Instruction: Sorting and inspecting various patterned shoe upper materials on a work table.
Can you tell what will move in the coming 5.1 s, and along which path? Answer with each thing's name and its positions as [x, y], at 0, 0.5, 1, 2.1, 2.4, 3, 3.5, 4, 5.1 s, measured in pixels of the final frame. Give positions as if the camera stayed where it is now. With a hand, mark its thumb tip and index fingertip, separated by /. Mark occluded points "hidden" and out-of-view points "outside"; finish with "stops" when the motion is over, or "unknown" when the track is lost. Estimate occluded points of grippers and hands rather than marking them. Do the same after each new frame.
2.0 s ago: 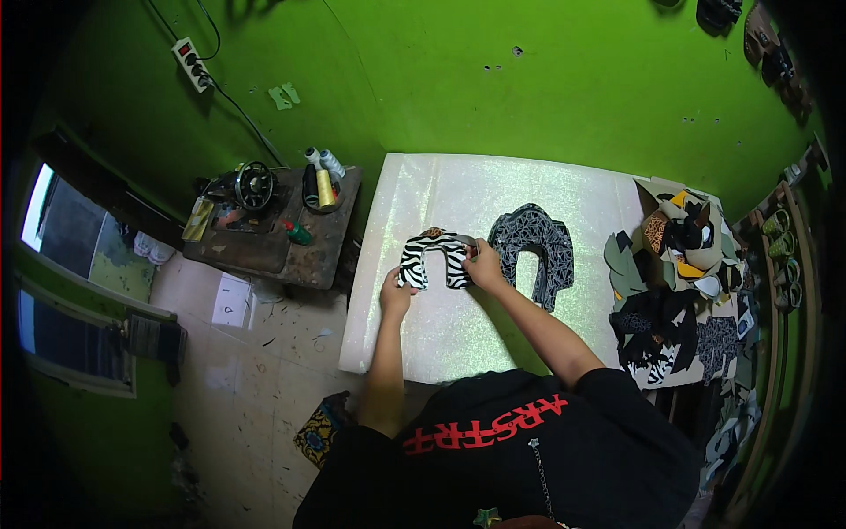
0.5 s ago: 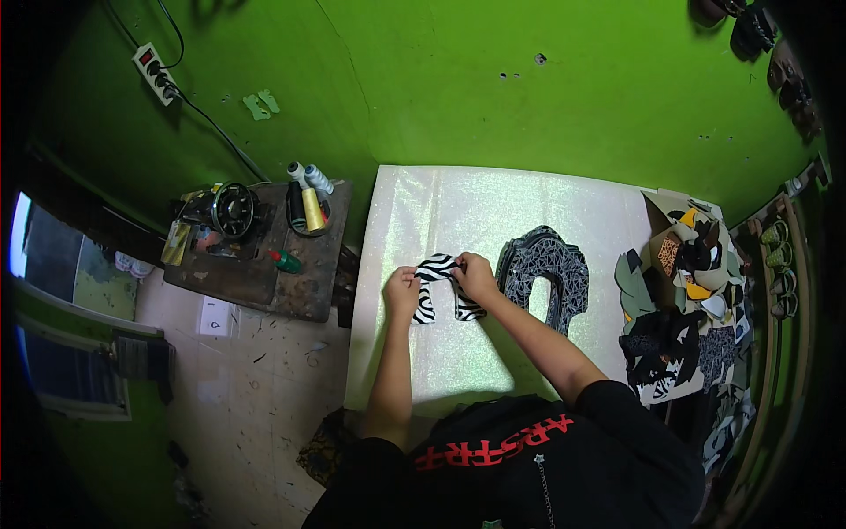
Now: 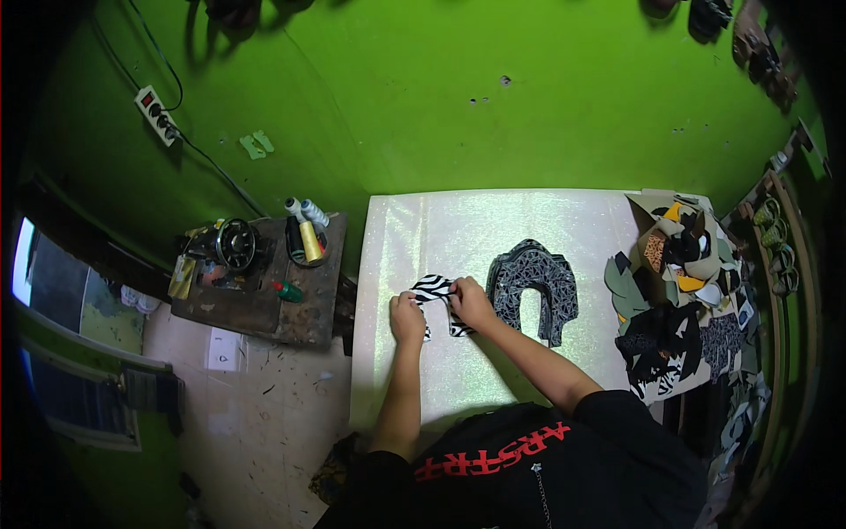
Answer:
green U-shaped shoe upper: hidden hidden hidden hidden hidden [709, 251] [699, 256] [708, 261] [667, 330]
left hand: [414, 305]/[413, 298] [487, 325]/[488, 316] [596, 324]/[598, 321] [673, 258]/[671, 235] [674, 255]/[673, 240] [685, 257]/[682, 250] [672, 272]/[667, 248] [685, 242]/[682, 235] [627, 318]/[623, 305]
right hand: [454, 295]/[456, 291] [545, 339]/[543, 337] [636, 341]/[636, 341] [691, 248]/[701, 246] [693, 251]/[698, 249] [691, 268]/[691, 268] [710, 255]/[712, 254] [699, 268]/[700, 265] [668, 338]/[675, 337]

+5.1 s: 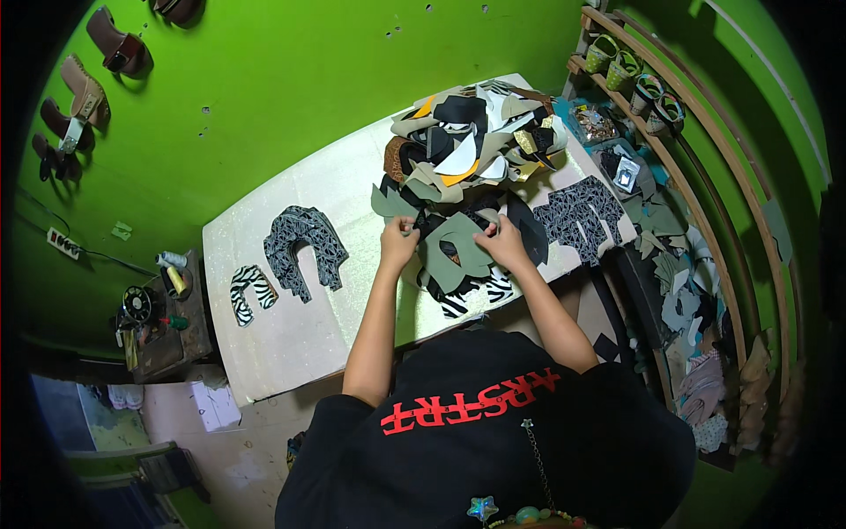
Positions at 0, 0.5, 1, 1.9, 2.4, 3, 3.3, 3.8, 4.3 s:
green U-shaped shoe upper: hidden [420, 181] [430, 181] [416, 235] [304, 274] [217, 311] [213, 299] [221, 295] [233, 283]
green curved toe piece: hidden hidden [454, 151] [442, 206] [352, 217] [272, 242] [249, 257] [244, 253] [261, 253]
left hand: [417, 234]/[409, 223] [415, 275]/[401, 268] [388, 229]/[371, 225] [417, 232]/[415, 218] [313, 279]/[314, 268] [246, 297]/[246, 279] [247, 298]/[247, 282] [261, 309]/[267, 303] [249, 303]/[249, 299]
right hand: [477, 237]/[492, 232] [428, 196]/[433, 181] [431, 173]/[444, 165] [431, 256]/[421, 214] [343, 242]/[351, 228] [262, 268]/[269, 248] [249, 287]/[248, 263] [246, 282]/[243, 262] [262, 272]/[269, 257]

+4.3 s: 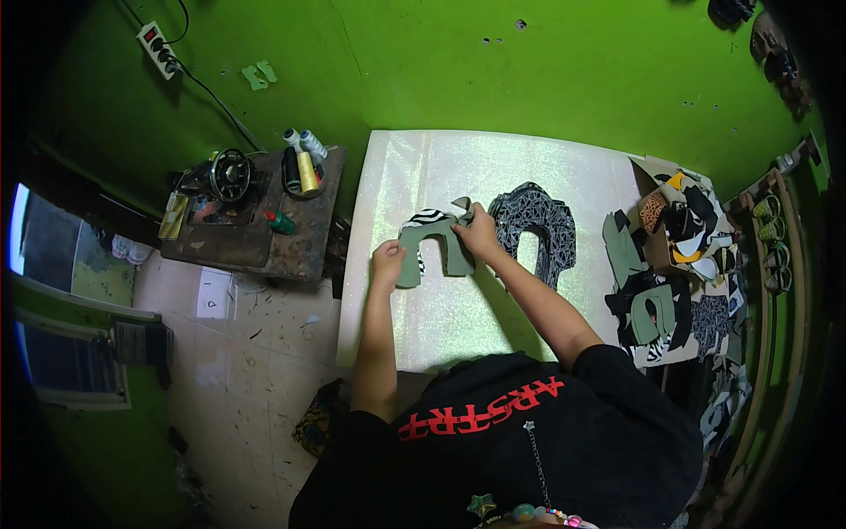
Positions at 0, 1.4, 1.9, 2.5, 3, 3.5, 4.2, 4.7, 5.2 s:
green U-shaped shoe upper: [432, 229] [452, 236] stops
green curved toe piece: [463, 206] [428, 225] [422, 207] [426, 221] [426, 221] [425, 223] [432, 217] stops
left hand: [404, 249]/[403, 243] [416, 236]/[413, 230] [422, 220]/[419, 216] [419, 230]/[421, 225] [408, 232]/[405, 230] [408, 233]/[402, 228] [492, 264]/[496, 257] [591, 306]/[592, 303] [617, 308]/[615, 293]
right hand: [453, 228]/[468, 215] [440, 232]/[447, 227] [427, 219]/[429, 214] [432, 220]/[432, 209] [440, 221]/[443, 211] [439, 223]/[445, 217] [597, 288]/[595, 287] [653, 313]/[663, 307] [649, 313]/[661, 301]

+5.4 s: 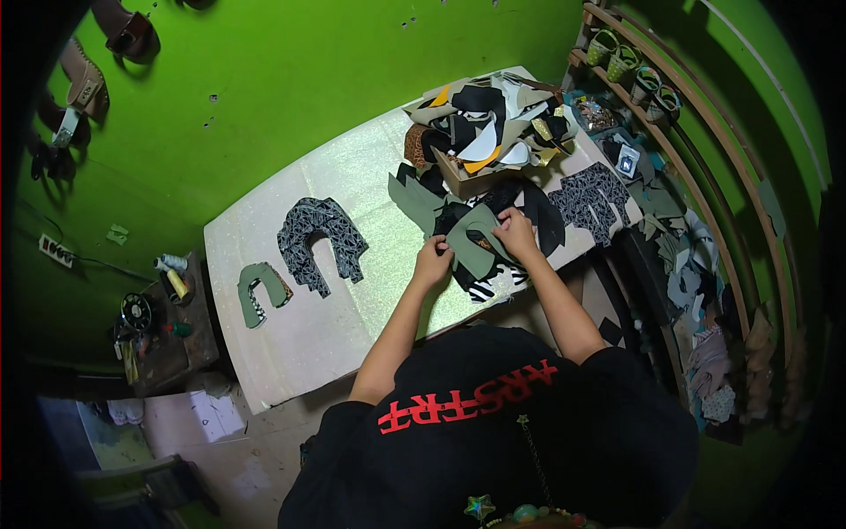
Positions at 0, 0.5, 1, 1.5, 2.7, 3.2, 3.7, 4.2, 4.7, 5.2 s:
green U-shaped shoe upper: [471, 222] [464, 225] [378, 250] [294, 278] [263, 271] stops
green curved toe piece: hidden hidden [410, 199] [410, 199] [410, 199] [410, 199] [419, 200] [396, 235] [308, 280] [259, 284]
left hand: [450, 252]/[442, 239] [453, 243]/[443, 236] [364, 269]/[369, 272] [293, 320]/[292, 313] [260, 311]/[253, 305] [302, 271]/[304, 269] [383, 251]/[387, 249] [367, 256]/[364, 243] [319, 289]/[307, 273] [258, 298]/[263, 295]
right hand: [493, 234]/[500, 221] [479, 218]/[479, 212] [409, 251]/[389, 247] [314, 276]/[303, 270] [296, 275]/[286, 266] [416, 225]/[418, 208] [436, 220]/[438, 213] [407, 228]/[407, 224] [314, 268]/[318, 264] [265, 278]/[271, 274]

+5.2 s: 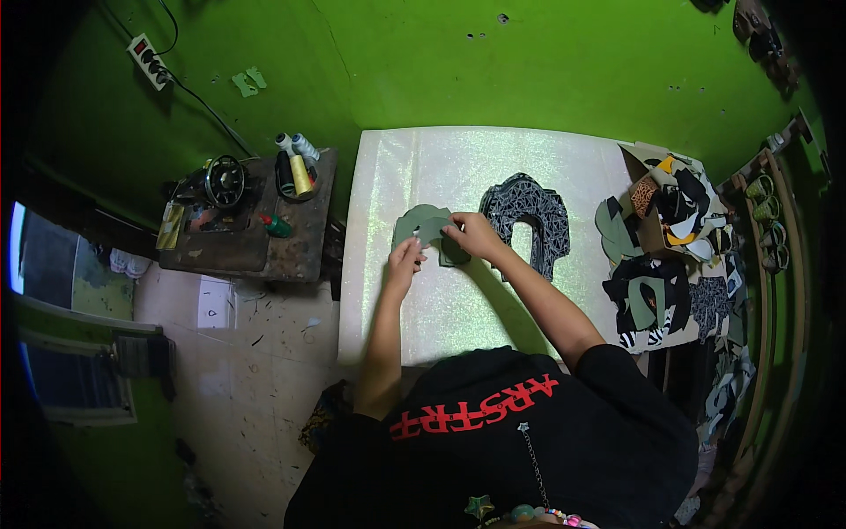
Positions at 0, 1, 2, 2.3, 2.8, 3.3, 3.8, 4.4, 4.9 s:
green curved toe piece: [431, 230] [422, 218] [427, 213] [427, 213] [427, 213] [427, 213] [427, 213] [427, 213] hidden
green U-shaped shoe upper: [646, 282] [646, 282] [646, 282] [646, 282] [636, 280] [632, 291] [563, 250] [436, 236] [425, 215]
left hand: [420, 244]/[422, 242] [408, 232]/[400, 234] [489, 254]/[479, 234] [559, 268]/[561, 266] [610, 296]/[606, 283] [621, 301]/[614, 284] [536, 277]/[537, 276] [408, 252]/[408, 245] [398, 235]/[395, 228]
right hand: [447, 228]/[451, 226] [439, 217]/[448, 217] [574, 280]/[582, 288] [633, 286]/[637, 293] [645, 291]/[653, 289] [645, 294]/[651, 290] [582, 250]/[587, 249] [465, 237]/[465, 230] [449, 227]/[447, 213]

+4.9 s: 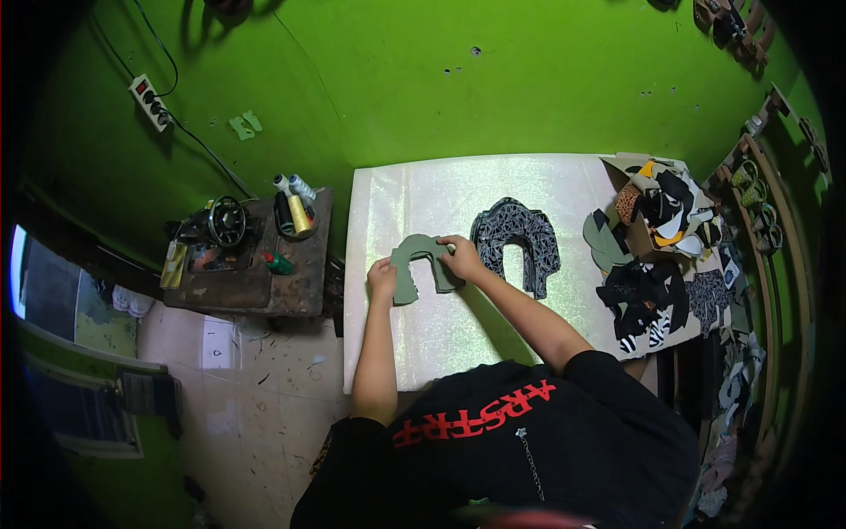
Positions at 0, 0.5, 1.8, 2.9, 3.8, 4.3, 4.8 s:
green curved toe piece: [601, 243] [601, 243] [584, 233] [490, 267] [416, 249] [417, 250] [422, 246]
left hand: [395, 267]/[392, 260] [419, 266]/[412, 256] [564, 276]/[566, 273] [470, 279]/[466, 277] [401, 262]/[394, 262] [404, 264]/[394, 264] [453, 286]/[441, 272]
right hand: [443, 256]/[440, 242] [460, 277]/[458, 262] [583, 246]/[589, 235] [498, 268]/[503, 262] [433, 252]/[441, 248] [435, 252]/[447, 250] [481, 275]/[483, 276]

